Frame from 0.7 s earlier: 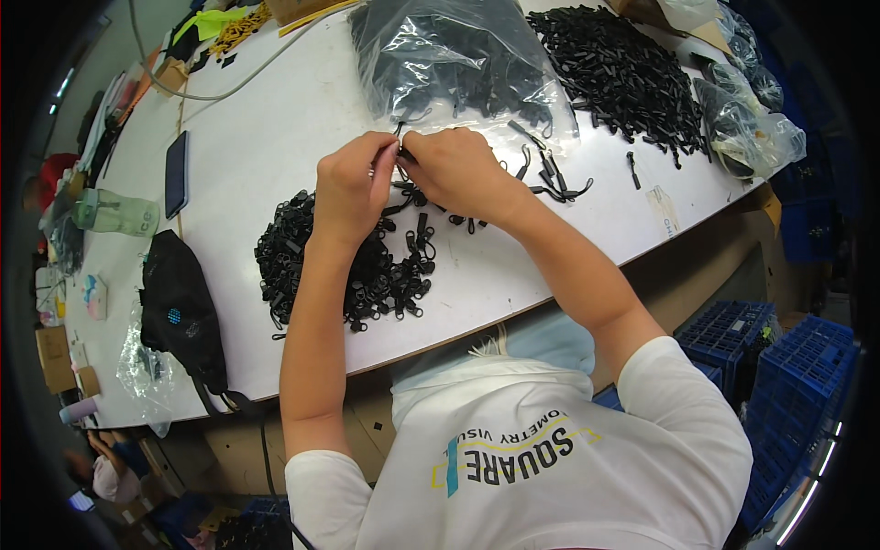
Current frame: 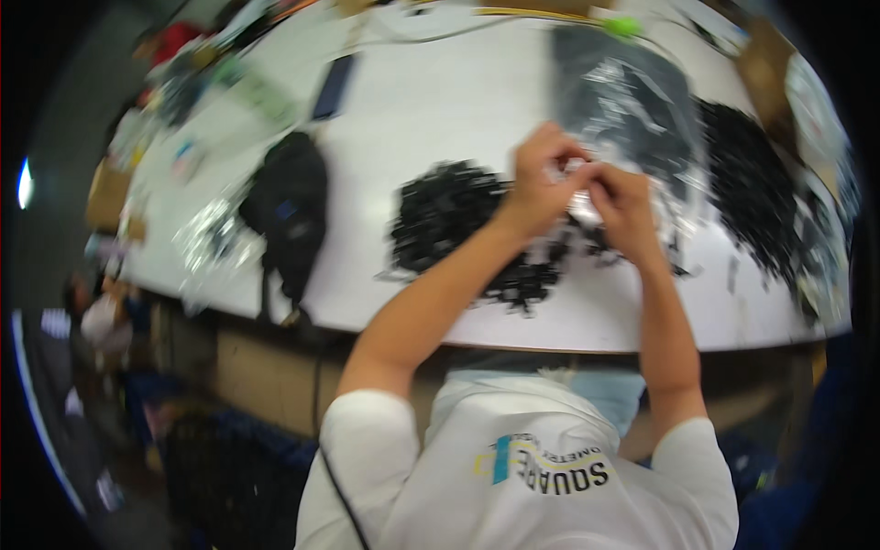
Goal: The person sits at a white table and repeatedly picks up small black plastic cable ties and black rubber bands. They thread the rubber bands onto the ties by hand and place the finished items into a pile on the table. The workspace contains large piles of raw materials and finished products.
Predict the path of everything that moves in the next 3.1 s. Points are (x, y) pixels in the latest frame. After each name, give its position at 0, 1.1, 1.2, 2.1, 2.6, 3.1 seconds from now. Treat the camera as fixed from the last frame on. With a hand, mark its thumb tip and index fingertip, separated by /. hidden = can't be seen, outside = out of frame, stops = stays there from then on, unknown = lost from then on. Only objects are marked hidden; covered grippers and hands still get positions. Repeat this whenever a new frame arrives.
left hand: (591, 169)/(583, 163) (587, 163)/(562, 165) (586, 162)/(562, 164) (531, 101)/(518, 119) (464, 157)/(445, 132) (468, 231)/(439, 190)
right hand: (587, 184)/(583, 178) (591, 178)/(602, 174) (589, 180)/(606, 176) (780, 198)/(794, 210) (597, 257)/(621, 211) (616, 223)/(627, 228)

